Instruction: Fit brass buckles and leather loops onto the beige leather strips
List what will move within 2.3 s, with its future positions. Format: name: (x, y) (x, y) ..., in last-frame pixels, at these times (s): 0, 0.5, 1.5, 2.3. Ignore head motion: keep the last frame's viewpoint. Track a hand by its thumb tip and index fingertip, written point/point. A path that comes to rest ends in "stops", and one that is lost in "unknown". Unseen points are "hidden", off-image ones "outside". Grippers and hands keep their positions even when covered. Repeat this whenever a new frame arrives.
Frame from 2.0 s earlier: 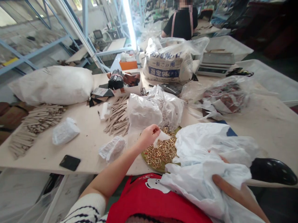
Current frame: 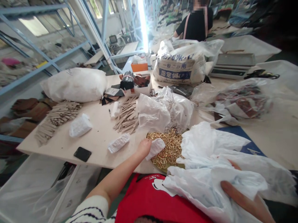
white tissue wrapper: (156, 147) (166, 136) hidden hidden
left hand: (151, 143)/(152, 144) (158, 130)/(159, 134) (162, 140)/(162, 141) (167, 128)/(166, 130)
right hand: (221, 177)/(222, 161) (215, 176)/(216, 159) (223, 169)/(227, 155) unknown

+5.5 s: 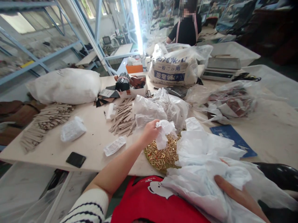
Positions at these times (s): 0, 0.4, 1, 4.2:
bunch of white wrapping paper: (212, 170) (213, 171) (216, 173) (206, 173)
crumpled white tissue piece: (164, 132) (179, 126) hidden hidden
left hand: (159, 128)/(163, 128) (176, 136)/(182, 135) (170, 135)/(170, 134) (152, 139)/(155, 139)

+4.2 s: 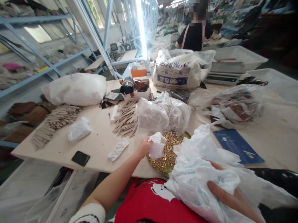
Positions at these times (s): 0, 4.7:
bunch of white wrapping paper: (205, 173) (201, 179)
white tissue piece: (157, 145) (170, 129)
left hand: (153, 140)/(156, 140) (166, 121)/(165, 122)
right hand: (208, 180)/(206, 161) (205, 170)/(193, 169)

